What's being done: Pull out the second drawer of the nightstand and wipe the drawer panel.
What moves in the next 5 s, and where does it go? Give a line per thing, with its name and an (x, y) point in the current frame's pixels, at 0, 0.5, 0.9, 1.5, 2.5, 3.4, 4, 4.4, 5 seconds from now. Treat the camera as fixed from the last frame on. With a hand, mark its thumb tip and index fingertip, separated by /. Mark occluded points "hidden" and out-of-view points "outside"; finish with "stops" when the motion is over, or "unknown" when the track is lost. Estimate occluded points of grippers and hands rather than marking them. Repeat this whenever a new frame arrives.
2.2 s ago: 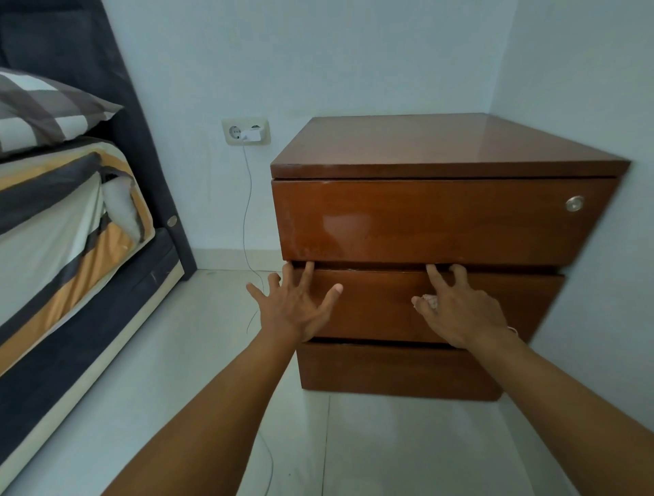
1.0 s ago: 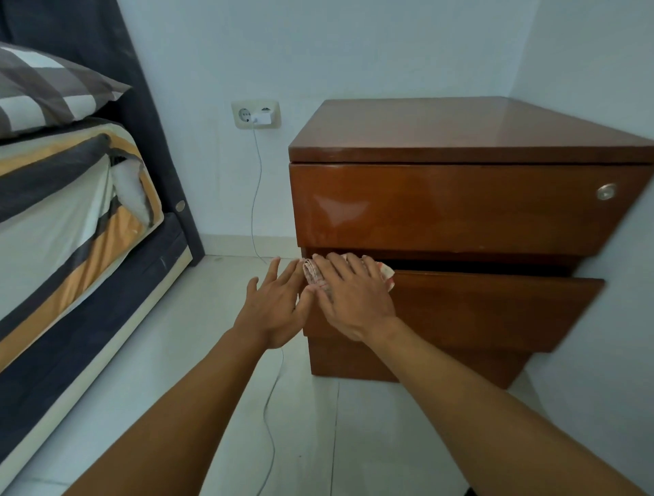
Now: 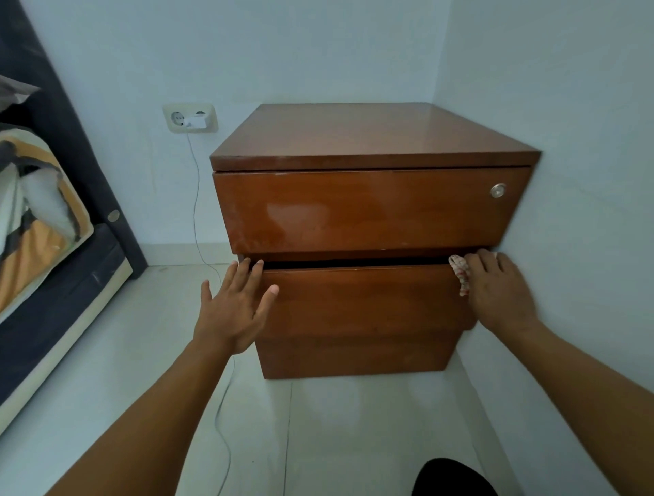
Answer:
red and white checkered cloth: (463, 273) (348, 251) (392, 271) (431, 274) (458, 297) (475, 249) (313, 308) (436, 294) (308, 309)
brown wooden drawer: (373, 302) (360, 301) (360, 299) (359, 299) (354, 298) (353, 297) (359, 297) stops
right hand: (475, 279)/(474, 270) (359, 268)/(348, 242) (369, 274)/(369, 254) (434, 287)/(426, 262) (449, 299)/(474, 280) (470, 249)/(476, 244) (297, 311)/(296, 287) (418, 293)/(453, 284) (304, 320)/(306, 298)

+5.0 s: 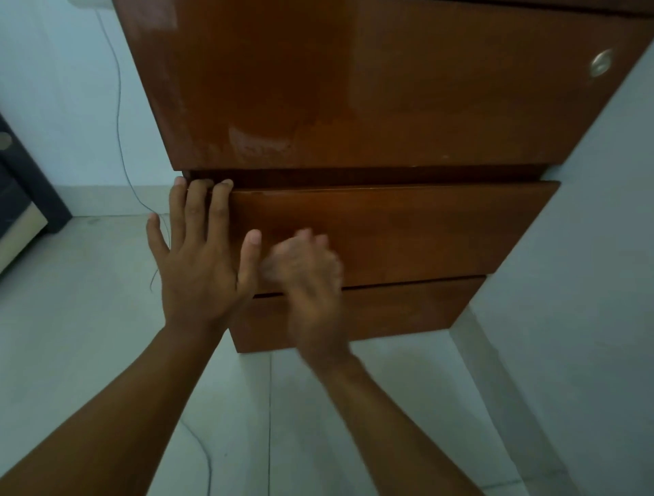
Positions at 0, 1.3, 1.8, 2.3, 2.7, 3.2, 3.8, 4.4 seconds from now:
red and white checkered cloth: (296, 257) (447, 355) (376, 312) (381, 305) (350, 276) (271, 306) (319, 304) (470, 290)
left hand: (251, 228)/(217, 183) (249, 234)/(210, 180) (263, 307)/(241, 281) (265, 300)/(246, 290) (245, 312)/(231, 289) (216, 325)/(222, 299) (254, 318)/(238, 294) (261, 316)/(235, 294)
right hand: (292, 272)/(292, 240) (409, 293)/(421, 318) (361, 308)/(378, 275) (366, 299)/(378, 276) (330, 277)/(333, 276) (232, 320)/(236, 296) (300, 316)/(298, 297) (463, 303)/(461, 283)

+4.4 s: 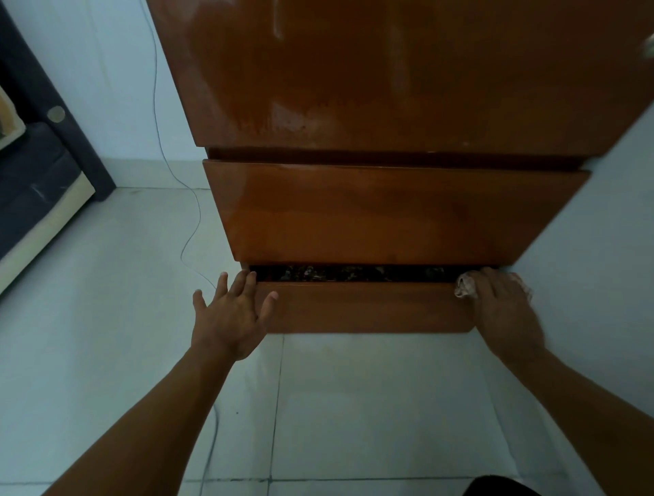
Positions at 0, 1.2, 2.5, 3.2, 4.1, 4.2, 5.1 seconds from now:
red and white checkered cloth: (488, 285) (337, 286) (356, 294) (400, 284) (444, 302) (461, 301) (397, 376)
brown wooden drawer: (373, 308) (364, 318) (346, 329) (348, 325) (361, 320) (362, 319) (369, 326)
left hand: (274, 292)/(252, 269) (259, 307)/(252, 279) (275, 321)/(255, 281) (276, 322)/(255, 281) (283, 319)/(254, 279) (286, 318)/(255, 280) (304, 329)/(276, 292)
right hand: (479, 297)/(480, 277) (331, 307)/(322, 279) (335, 313)/(344, 296) (381, 310)/(391, 279) (434, 327)/(428, 301) (450, 325)/(446, 302) (392, 327)/(418, 288)

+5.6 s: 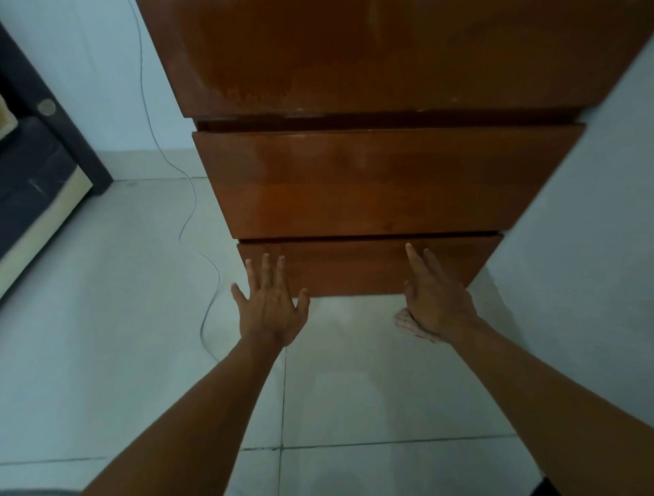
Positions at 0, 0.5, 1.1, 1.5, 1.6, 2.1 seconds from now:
red and white checkered cloth: (412, 323) (377, 264) hidden hidden outside outside
left hand: (305, 288)/(280, 259) (364, 259)/(367, 263) unknown
right hand: (407, 281)/(411, 241) (398, 260)/(384, 198) unknown

